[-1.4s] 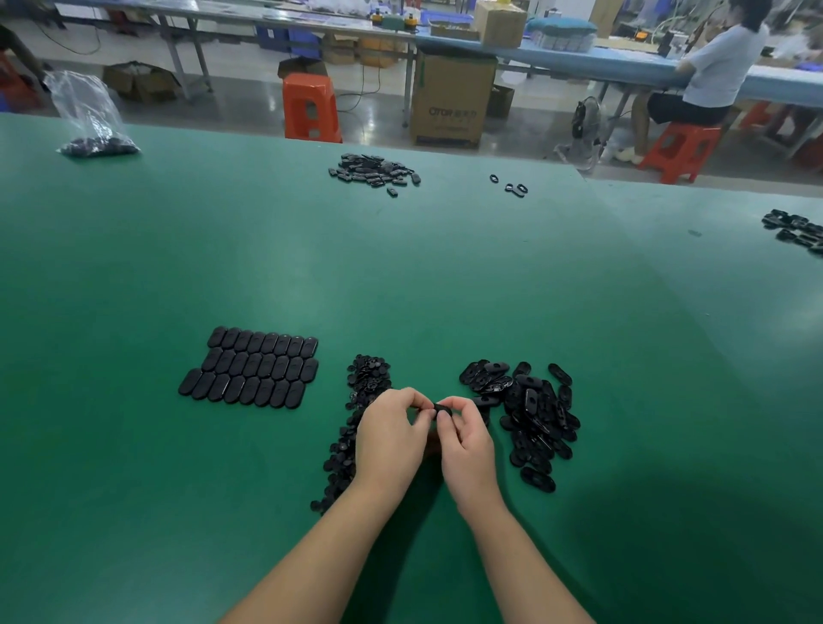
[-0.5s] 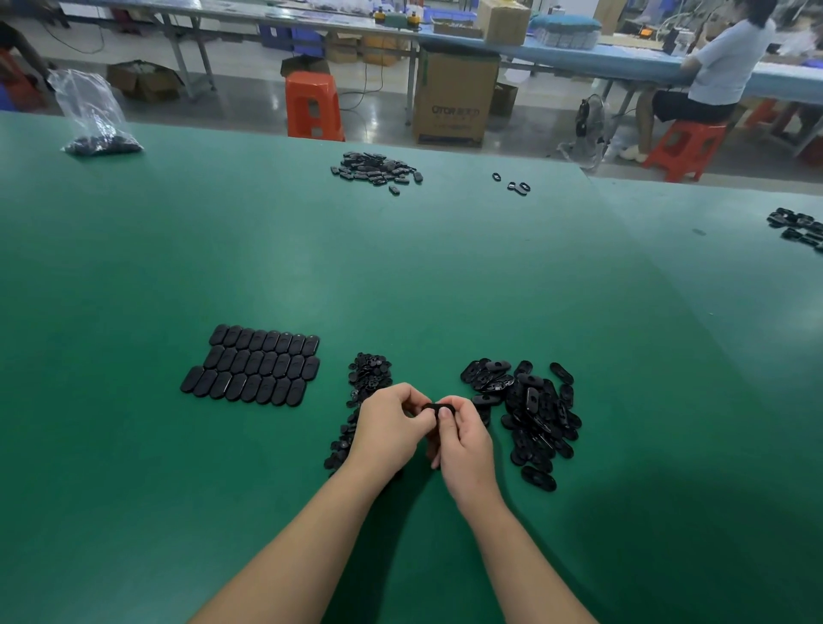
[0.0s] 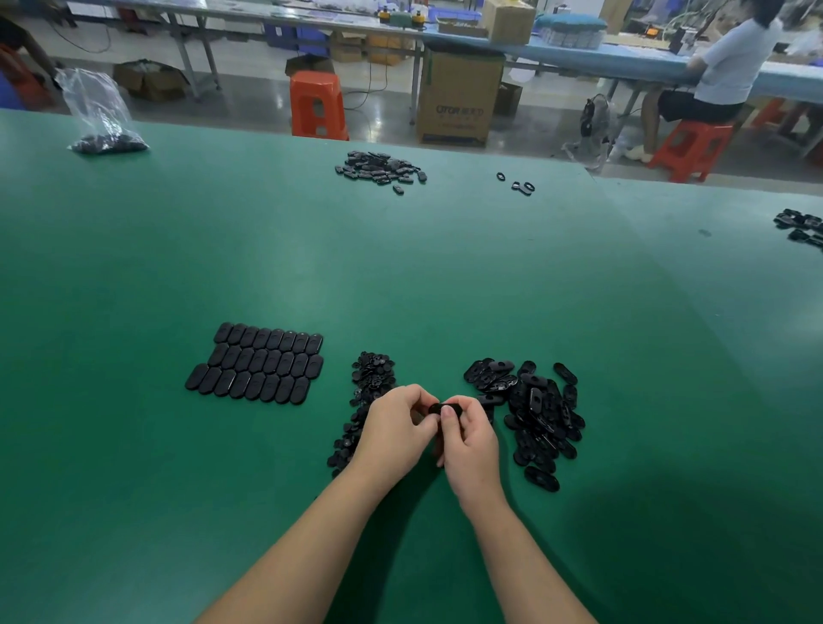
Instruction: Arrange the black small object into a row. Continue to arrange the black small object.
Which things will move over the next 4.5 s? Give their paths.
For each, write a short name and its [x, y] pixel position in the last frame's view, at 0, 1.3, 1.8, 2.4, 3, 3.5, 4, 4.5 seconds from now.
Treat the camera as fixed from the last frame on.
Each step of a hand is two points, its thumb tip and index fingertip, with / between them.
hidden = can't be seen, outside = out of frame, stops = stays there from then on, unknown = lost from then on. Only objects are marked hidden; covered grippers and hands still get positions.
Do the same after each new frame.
black oval plastic piece: [444, 409] [278, 428] [282, 416] stops
black oval plastic piece: hidden [481, 419] [481, 419] [481, 419] [481, 419] [474, 425] [443, 407] [447, 420]
left hand: [437, 413]/[438, 413] [282, 451]/[271, 435] [287, 446]/[279, 425] [304, 440]/[307, 424] [353, 438]/[352, 437] [336, 427]/[340, 431] [334, 435]/[338, 415] [331, 433]/[337, 416]
right hand: [445, 410]/[441, 413] [436, 412]/[427, 415] [436, 413]/[428, 417] [434, 412]/[425, 417] [412, 431]/[402, 431] [470, 420]/[475, 415] [445, 415]/[438, 407] [443, 424]/[452, 410]

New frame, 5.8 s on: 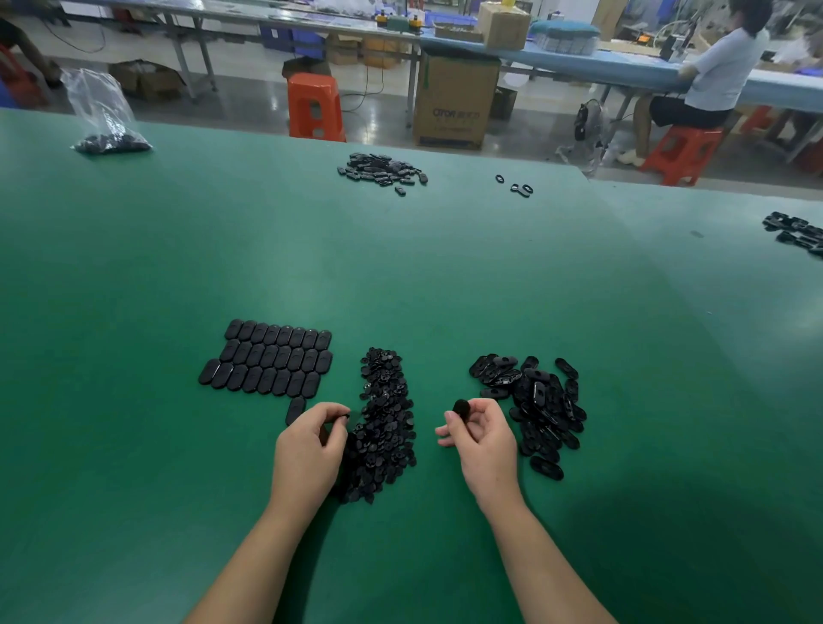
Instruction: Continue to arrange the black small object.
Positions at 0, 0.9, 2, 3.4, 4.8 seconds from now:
black oval plastic piece: [460, 412] [449, 409] [451, 408] [453, 408] [257, 424]
left hand: [341, 422]/[351, 416] [415, 410]/[422, 410] [446, 411]/[442, 407] [440, 407]/[445, 409] [255, 431]/[246, 429]

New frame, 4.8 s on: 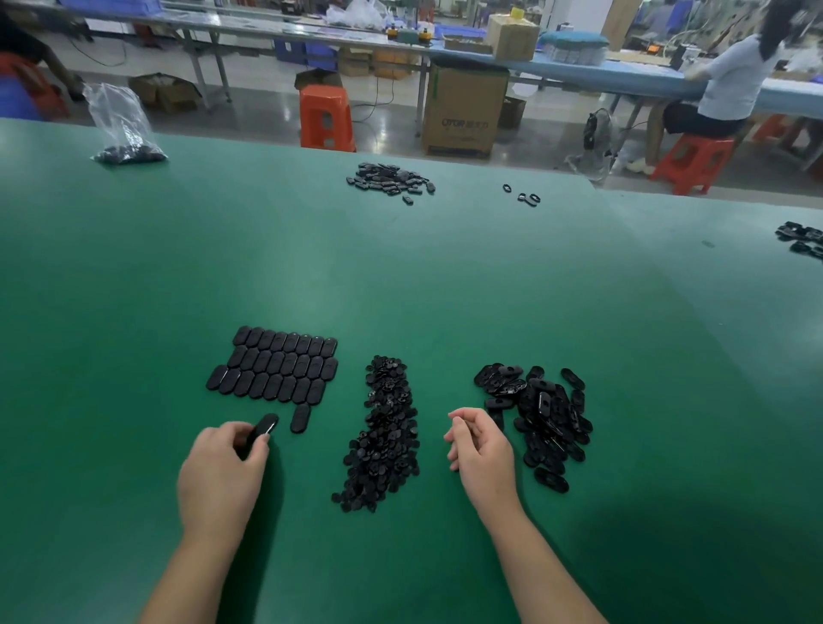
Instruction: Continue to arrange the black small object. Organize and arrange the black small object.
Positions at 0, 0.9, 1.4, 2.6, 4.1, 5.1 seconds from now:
black oval plastic piece: [262, 430] [285, 415] stops
black oval plastic piece: [496, 419] [496, 419] [496, 419] hidden [450, 419] [451, 426]
left hand: [260, 437]/[251, 435] [272, 434]/[275, 425] [279, 442]/[287, 426] [358, 428]/[359, 429] [345, 413]/[344, 429] [355, 429]/[360, 414]
right hand: [456, 422]/[447, 422] [454, 423]/[445, 423] [454, 424]/[445, 424] [484, 418]/[492, 407] [452, 416]/[446, 416] [454, 425]/[456, 413]

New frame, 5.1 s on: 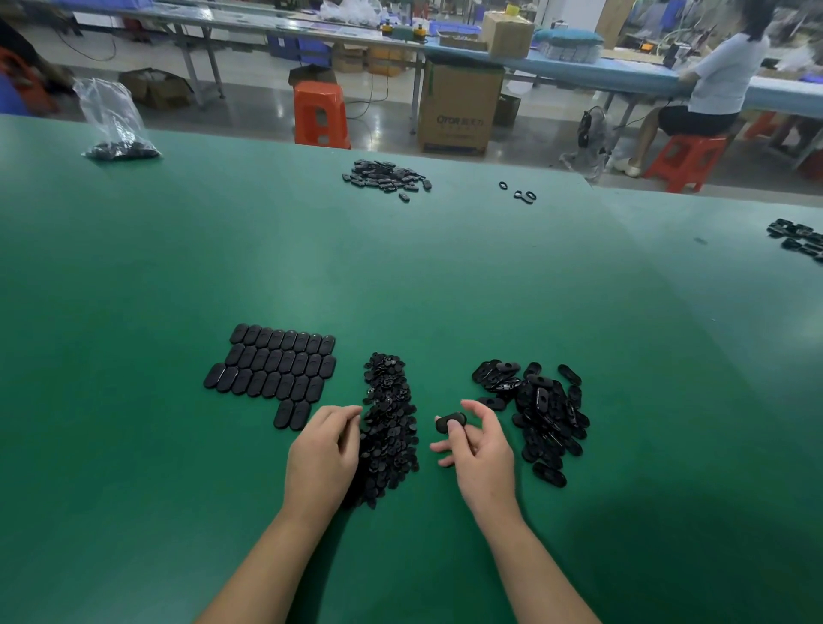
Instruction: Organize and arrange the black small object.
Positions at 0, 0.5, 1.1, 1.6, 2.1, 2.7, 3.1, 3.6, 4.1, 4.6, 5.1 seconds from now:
black oval plastic piece: [450, 422] [444, 421] [441, 416] [444, 418] [448, 415] [456, 415] [448, 418] [450, 419] [450, 418] [455, 417] [433, 413]
left hand: [354, 426]/[359, 411] [350, 426]/[358, 414] [406, 409]/[413, 408] [429, 415]/[437, 416] [437, 411]/[437, 413] [447, 410]/[444, 414] [439, 417]/[439, 412] [440, 414]/[444, 410] [444, 415]/[442, 414] [443, 412]/[448, 408] [422, 424]/[429, 410]
right hand: [453, 422]/[455, 409] [446, 430]/[442, 427] [448, 429]/[436, 415] [445, 429]/[438, 422] [451, 427]/[443, 421] stops

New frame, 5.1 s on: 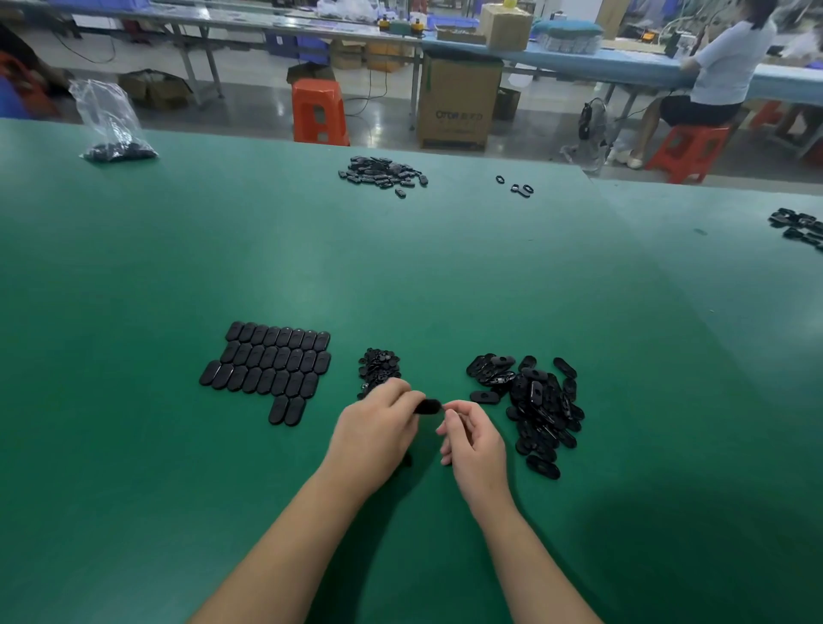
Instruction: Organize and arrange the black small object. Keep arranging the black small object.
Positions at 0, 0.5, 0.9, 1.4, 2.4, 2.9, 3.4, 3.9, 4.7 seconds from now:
black oval plastic piece: [426, 407] [233, 415] [252, 414] [262, 407] stops
black oval plastic piece: [485, 398] [485, 398] [485, 398] [485, 398] [485, 398] [485, 398] [479, 398] [462, 391] [442, 412]
left hand: [415, 418]/[422, 404] [231, 424]/[224, 422] [241, 433]/[243, 424] [251, 426]/[253, 417] [371, 407]/[357, 397] [345, 412]/[348, 411] stops
right hand: [448, 414]/[441, 414] [447, 416]/[437, 420] [447, 417]/[437, 424] [447, 416]/[437, 423] [445, 418]/[434, 423] [487, 403]/[484, 382] [481, 397]/[486, 386] [462, 395]/[460, 375] [452, 417]/[445, 410]

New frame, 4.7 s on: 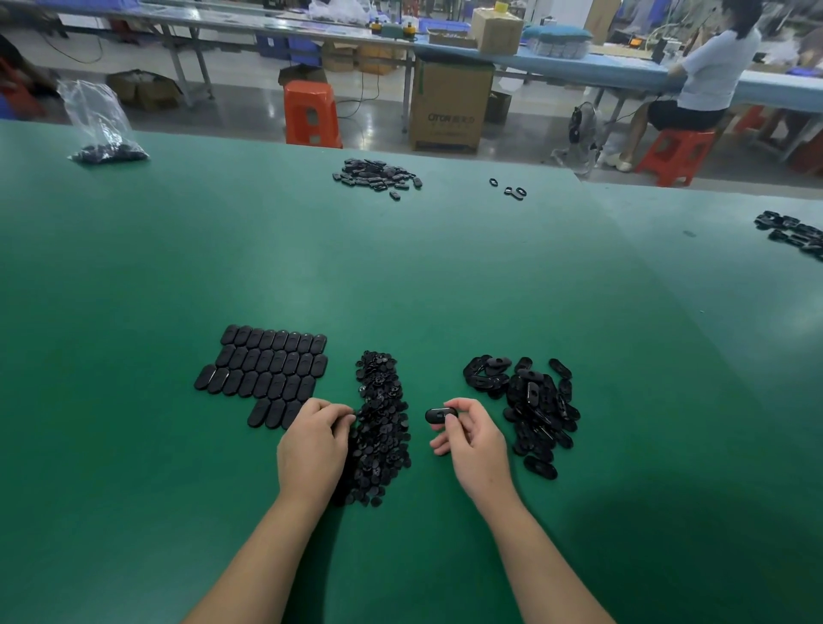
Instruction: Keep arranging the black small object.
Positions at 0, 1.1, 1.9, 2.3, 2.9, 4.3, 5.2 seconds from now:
left hand: [346, 413]/[349, 414] [329, 411]/[339, 401] [422, 409]/[431, 407] [431, 406]/[436, 407] [441, 413]/[435, 413] [440, 412]/[442, 417] [435, 410]/[441, 399]

